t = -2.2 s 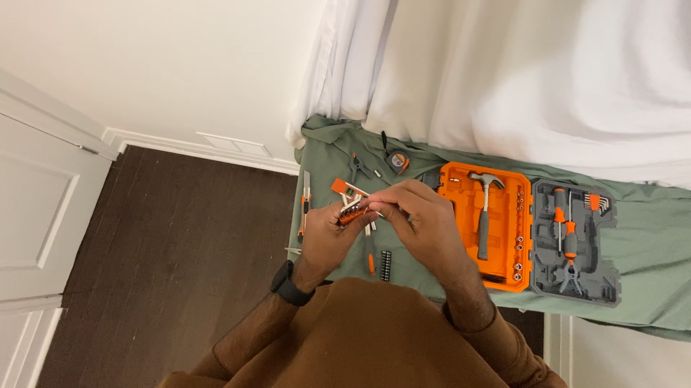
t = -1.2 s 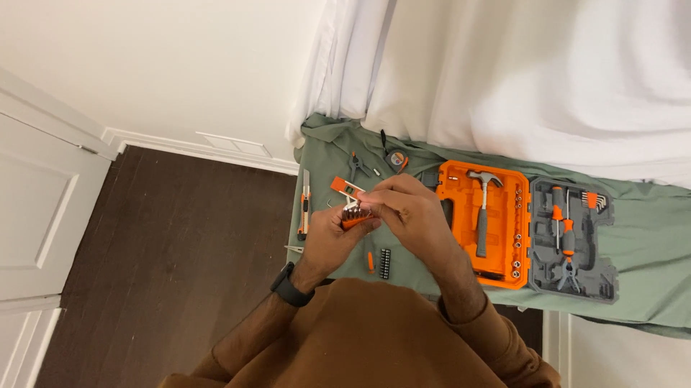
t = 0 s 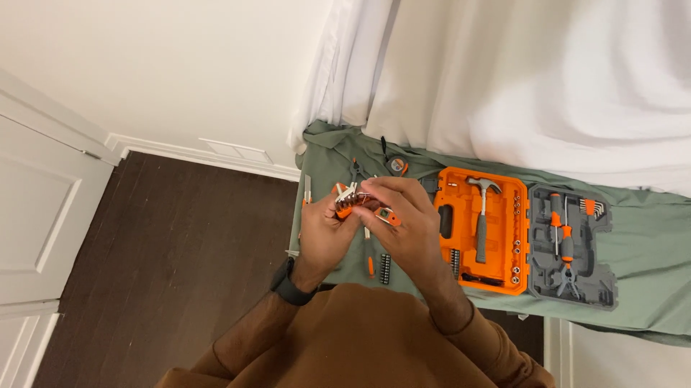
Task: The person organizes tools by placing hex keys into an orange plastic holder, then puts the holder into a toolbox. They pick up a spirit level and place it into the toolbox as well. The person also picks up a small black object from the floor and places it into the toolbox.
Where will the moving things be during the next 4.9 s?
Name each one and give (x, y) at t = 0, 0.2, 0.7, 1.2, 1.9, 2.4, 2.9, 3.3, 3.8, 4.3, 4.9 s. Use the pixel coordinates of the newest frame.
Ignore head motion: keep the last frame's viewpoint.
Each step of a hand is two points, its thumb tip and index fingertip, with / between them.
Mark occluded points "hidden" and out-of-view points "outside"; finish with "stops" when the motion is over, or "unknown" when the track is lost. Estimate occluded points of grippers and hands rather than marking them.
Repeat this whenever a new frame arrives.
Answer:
hex key set in orange holder: (350, 206) (349, 206) (352, 210) (352, 212) (310, 219) (270, 238) (259, 243) (281, 222) (346, 204) (383, 202) (366, 201)
small silver hex key: (329, 208) (329, 208) (329, 208) (329, 208) (329, 208) (329, 208) (321, 206) (288, 183) (345, 190) (389, 192) (393, 193)
left hand: (365, 198)/(361, 209) (363, 205)/(361, 209) (373, 213)/(368, 210) (371, 214)/(370, 212) (332, 219)/(327, 213) (288, 233)/(284, 227) (275, 238)/(272, 232) (292, 215)/(282, 233) (351, 203)/(342, 217) (386, 203)/(387, 198) (385, 207)/(385, 205)
right hand: (354, 206)/(366, 179) (359, 203)/(362, 184) (368, 200)/(363, 193) (365, 205)/(358, 176) (341, 201)/(337, 191) (340, 212)/(340, 210) (337, 213)/(342, 218) (313, 197)/(317, 181) (361, 199)/(369, 177) (395, 199)/(403, 190) (408, 197)/(409, 192)

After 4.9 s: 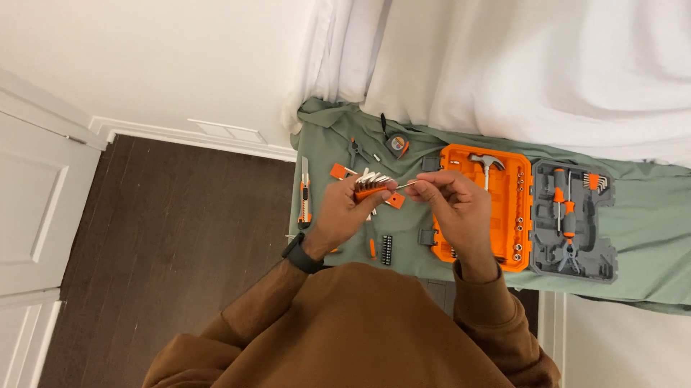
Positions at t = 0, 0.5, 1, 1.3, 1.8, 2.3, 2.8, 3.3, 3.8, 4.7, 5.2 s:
hex key set in orange holder: (371, 189) (374, 192) (368, 192) (362, 192) (366, 193) (363, 193) (360, 198) (365, 196) (364, 191) (363, 193) (361, 179)
small silver hex key: (406, 185) (392, 189) (386, 191) (378, 191) (384, 193) hidden hidden hidden hidden hidden hidden
left hand: (391, 195)/(391, 192) (383, 189)/(384, 184) (380, 191)/(375, 186) (375, 192)/(372, 190) (379, 193)/(381, 187) (374, 192)/(377, 190) (376, 203)/(369, 207) (391, 206)/(395, 196) (393, 201)/(393, 191) (392, 199)/(394, 190) (361, 167)/(371, 154)
right hand: (416, 183)/(416, 178) (399, 184)/(396, 184) (393, 187)/(392, 185) (382, 190)/(381, 188) (386, 189)/(386, 182) (382, 193)/(380, 185) (384, 178)/(382, 175) (386, 182)/(379, 177) (383, 185)/(375, 177) (381, 183)/(370, 169) (369, 190)/(371, 181)

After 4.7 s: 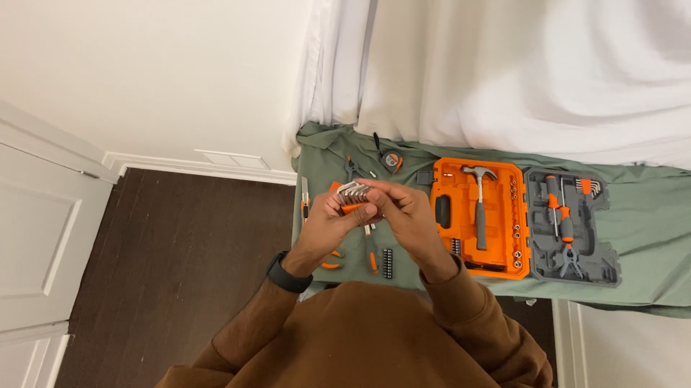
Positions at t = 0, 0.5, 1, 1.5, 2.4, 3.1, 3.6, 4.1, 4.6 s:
hex key set in orange holder: (353, 202) (352, 190) (361, 197) (375, 202) (443, 214) (457, 203) (461, 195) (456, 196) (456, 215)
left hand: (380, 205)/(382, 198) (350, 178)/(360, 166) (357, 180)/(375, 174) (361, 179)/(390, 180) (465, 190)/(467, 210) (461, 180)/(470, 191) (463, 173)/(473, 186) (446, 176)/(462, 188) (457, 203)/(458, 204)
right hand: (370, 191)/(359, 179) (360, 199)/(362, 192) (362, 204)/(363, 202) (376, 207)/(375, 207) (437, 223)/(432, 226) (457, 209)/(454, 214) (457, 203)/(455, 205) (453, 201)/(451, 193) (455, 221)/(456, 223)

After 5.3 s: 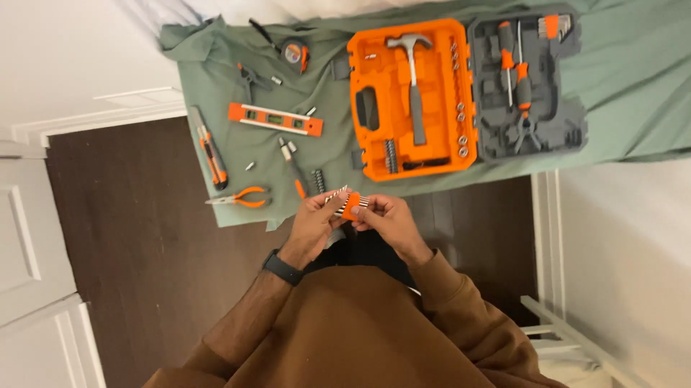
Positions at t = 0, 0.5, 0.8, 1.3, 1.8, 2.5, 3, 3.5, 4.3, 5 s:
hex key set in orange holder: (350, 205) (366, 245) (422, 248) (540, 242) (582, 205) (585, 143) (622, 149) (636, 150) (559, 161) (561, 154)
left hand: (347, 192)/(352, 191) (361, 232)/(368, 226) (420, 235)/(426, 227) (541, 221)/(544, 221) (571, 168)/(582, 191) (580, 67)/(647, 96) (637, 68)/(684, 111) (648, 77)/(665, 125) (564, 158)/(552, 156) (563, 153)/(551, 150)
right hand: (352, 210)/(356, 210) (367, 254)/(368, 248) (425, 256)/(424, 250) (549, 249)/(539, 247) (592, 215)/(589, 207) (608, 149)/(615, 140) (650, 134)/(642, 134) (664, 135)/(645, 136) (575, 153)/(566, 152) (576, 144)/(567, 145)

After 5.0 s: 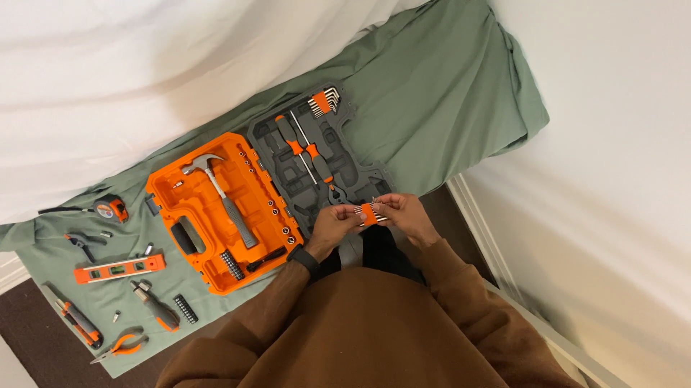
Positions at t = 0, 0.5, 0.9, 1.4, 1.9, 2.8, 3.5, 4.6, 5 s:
hex key set in orange holder: (368, 214) (371, 191) stops
left hand: (366, 216)/(363, 210) (358, 208)/(350, 198) (360, 202)/(356, 186) (370, 221)/(371, 193) (372, 228)/(371, 195) (369, 229)/(370, 195) stops
right hand: (373, 205)/(374, 202) (375, 182)/(377, 179) (376, 182)/(376, 180) (378, 181)/(378, 176) (384, 208)/(382, 193) (375, 224)/(377, 201) (386, 196)/(390, 190) (383, 187)/(384, 188) (382, 184)/(384, 184)

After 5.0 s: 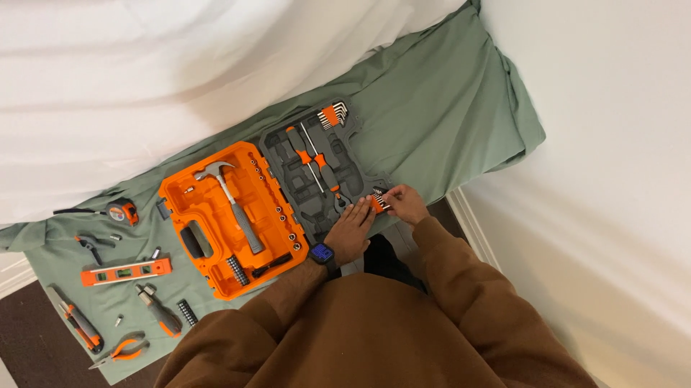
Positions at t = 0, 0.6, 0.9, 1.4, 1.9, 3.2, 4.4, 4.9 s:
left hand: (369, 241)/(375, 209) (369, 241)/(376, 208) (368, 241)/(376, 209) (380, 210)/(373, 195) (373, 208)/(372, 206) (378, 209)/(376, 206) (373, 228)/(375, 204) (370, 237)/(376, 209)
right hand: (386, 195)/(388, 196) (381, 202)/(386, 190) (380, 204)/(383, 194) (379, 206)/(381, 194) (381, 208)/(381, 195) (384, 207)/(383, 194) (390, 199)/(384, 190) (386, 203)/(391, 189)

